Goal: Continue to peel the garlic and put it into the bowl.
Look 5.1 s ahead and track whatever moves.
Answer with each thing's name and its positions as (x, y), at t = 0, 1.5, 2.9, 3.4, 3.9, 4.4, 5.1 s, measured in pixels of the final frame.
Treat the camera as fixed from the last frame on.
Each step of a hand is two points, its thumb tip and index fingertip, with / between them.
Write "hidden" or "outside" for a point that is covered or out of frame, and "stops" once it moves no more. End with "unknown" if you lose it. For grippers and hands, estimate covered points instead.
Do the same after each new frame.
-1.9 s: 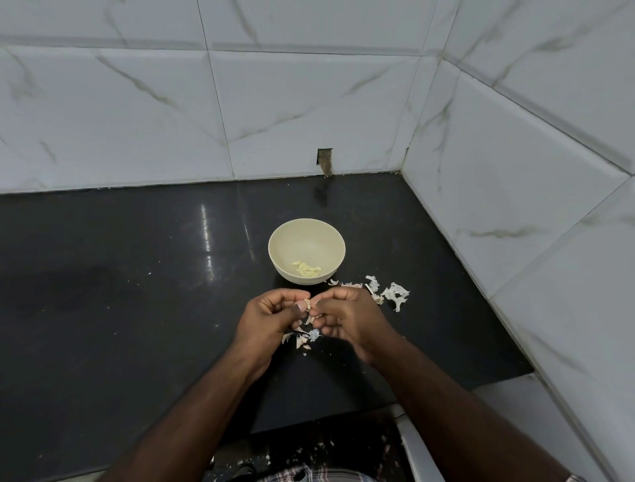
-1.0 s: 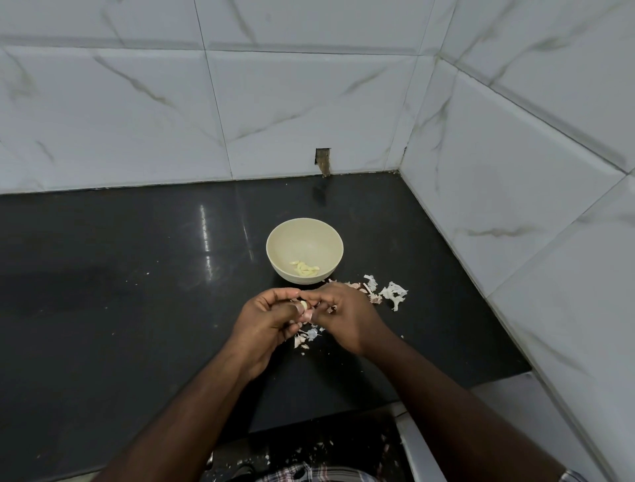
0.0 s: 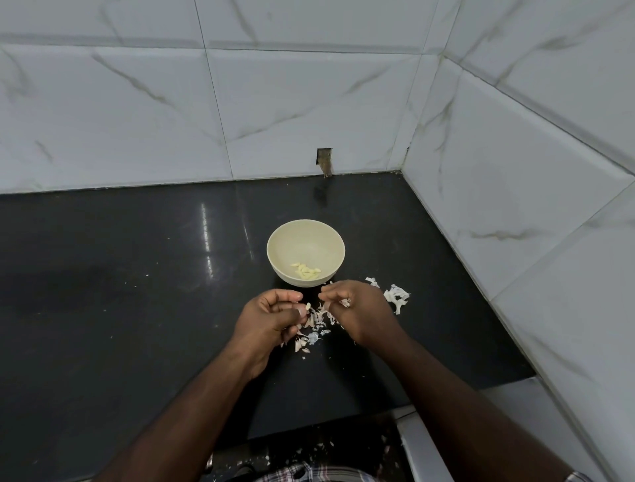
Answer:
small garlic clove: hidden (299, 323) (305, 315) (310, 311) (312, 312) stops
left hand: (306, 312)/(302, 299) (283, 331)/(288, 331) (306, 316)/(303, 317) (303, 311)/(307, 306) (312, 315)/(309, 303) (311, 314)/(308, 308) (311, 310)/(310, 306)
right hand: (327, 301)/(319, 294) (303, 324)/(301, 323) (307, 314)/(303, 309) (317, 311)/(315, 307) (313, 315)/(312, 314) (312, 320)/(319, 322) (320, 318)/(318, 317)

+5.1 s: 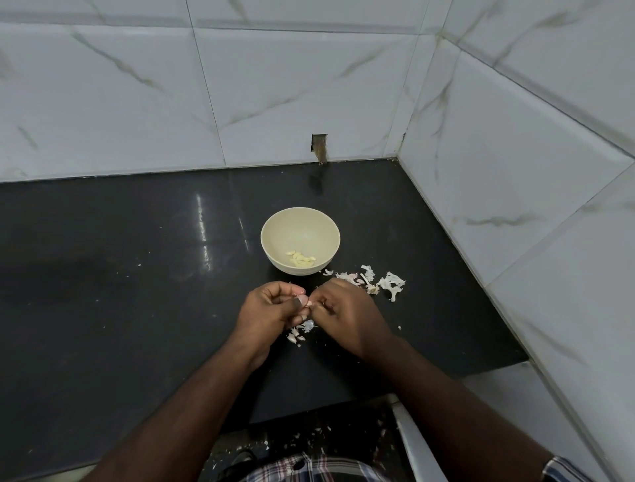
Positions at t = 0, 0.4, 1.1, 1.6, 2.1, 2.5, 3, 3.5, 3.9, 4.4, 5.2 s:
small garlic clove: (308, 303) (308, 299) (296, 291) (305, 292) (305, 297) (306, 299) (306, 301) (304, 294) (303, 292) (296, 290) (298, 294)
right hand: (315, 306)/(312, 305) (317, 302)/(313, 304) (341, 293)/(339, 299) (311, 293)/(307, 287) (313, 301)/(309, 304) (311, 303)/(307, 302) (309, 303)/(305, 305) (312, 298)/(308, 299) (323, 294)/(319, 297) (331, 296)/(326, 289) (325, 281)/(327, 285)

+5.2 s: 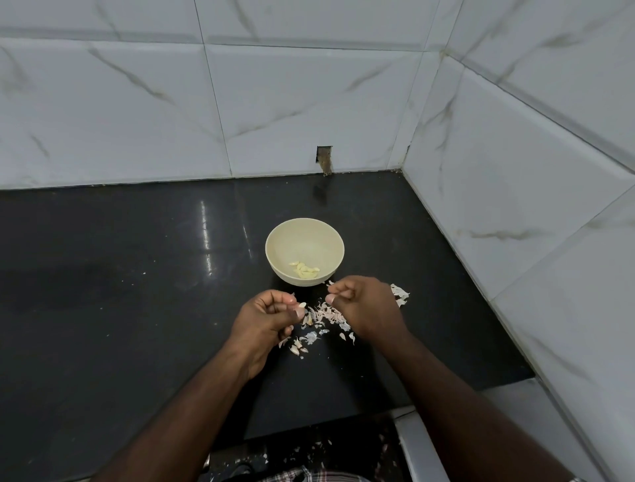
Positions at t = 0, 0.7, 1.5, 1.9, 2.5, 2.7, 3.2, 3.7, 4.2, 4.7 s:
left hand: (306, 315)/(297, 304) (300, 317)/(294, 309) (283, 338)/(280, 337) (282, 325)/(279, 327) (281, 324)/(284, 323) (283, 313)/(286, 316) (289, 320)/(293, 307) (293, 314)/(299, 307) (301, 306)/(299, 300) (305, 309)/(303, 308)
right hand: (329, 293)/(331, 297) (308, 304)/(310, 296) (297, 329)/(296, 325) (296, 321)/(295, 324) (304, 313)/(301, 313) (307, 316)/(298, 313) (300, 318)/(291, 305) (300, 307)/(302, 310) (302, 304)/(301, 303) (309, 308)/(307, 309)

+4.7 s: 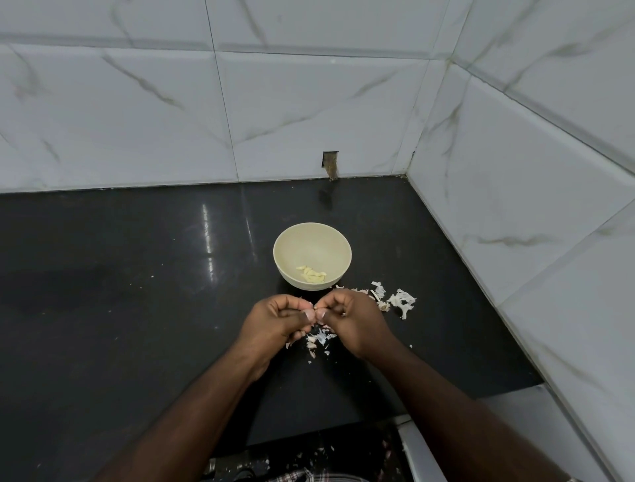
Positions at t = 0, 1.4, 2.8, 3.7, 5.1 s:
left hand: (314, 314)/(311, 312) (311, 317)/(315, 320) (312, 312)/(317, 311) (312, 309)/(317, 306) (312, 307)/(313, 299)
right hand: (317, 312)/(316, 313) (321, 315)/(319, 318) (321, 316)/(318, 315) (319, 307)/(319, 295) (320, 306)/(317, 294)

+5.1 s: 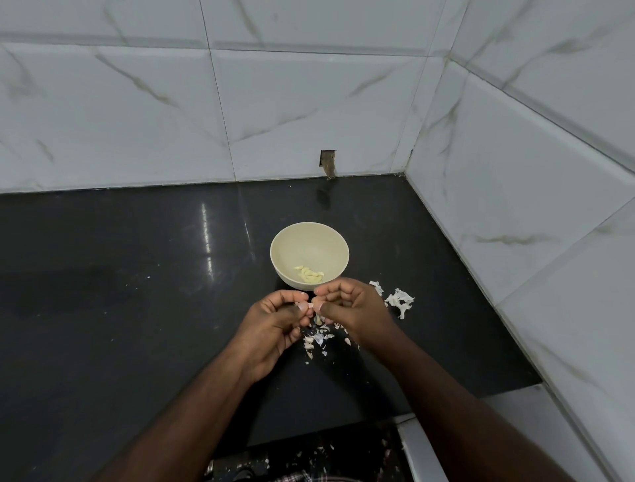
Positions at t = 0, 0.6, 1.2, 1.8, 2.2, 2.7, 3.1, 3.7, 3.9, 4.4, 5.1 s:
left hand: (309, 308)/(310, 300) (315, 314)/(316, 307) (307, 310)/(311, 304) (309, 317)/(316, 324) (310, 314)/(311, 321) (312, 313)/(318, 314) (307, 316)/(310, 321) (315, 316)/(321, 317) (313, 310)/(314, 313) (308, 308)/(310, 316) (303, 312)/(309, 305)
right hand: (317, 307)/(314, 295) (316, 306)/(316, 295) (335, 306)/(332, 303) (316, 313)/(311, 314) (319, 311)/(316, 314) (320, 314)/(315, 318) (318, 314)/(316, 319) (321, 303)/(316, 308) (321, 306)/(318, 313) (322, 304)/(316, 309) (322, 305)/(319, 301)

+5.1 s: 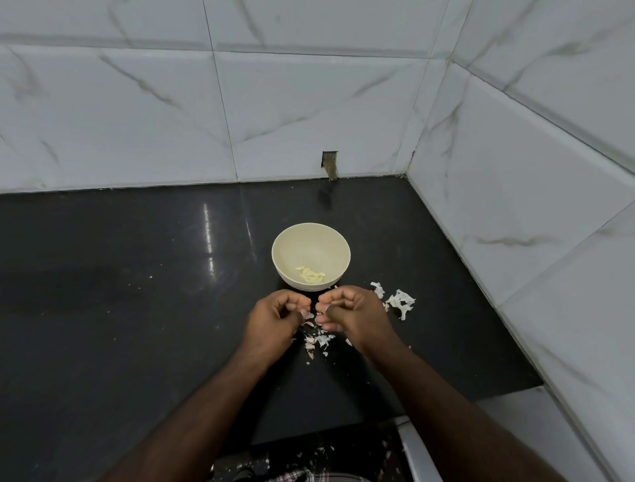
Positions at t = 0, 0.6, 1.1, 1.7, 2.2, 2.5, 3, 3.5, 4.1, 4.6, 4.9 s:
small garlic clove: hidden (297, 326) (303, 317) (311, 315) stops
left hand: (304, 313)/(310, 306) (287, 329)/(299, 322) (298, 319)/(303, 316) (308, 315)/(308, 324) (309, 312)/(312, 320) (313, 314)/(319, 317) (313, 315)/(315, 308) (312, 313)/(315, 313) (313, 318)/(310, 311) stops
right hand: (323, 306)/(320, 302) (298, 331)/(294, 325) (311, 316)/(305, 318) (314, 316)/(313, 317) (320, 310)/(317, 316) (323, 316)/(320, 318) (322, 315)/(311, 314) (318, 312)/(322, 302) (318, 315)/(322, 306) (320, 315)/(319, 306) (316, 312)/(317, 302)

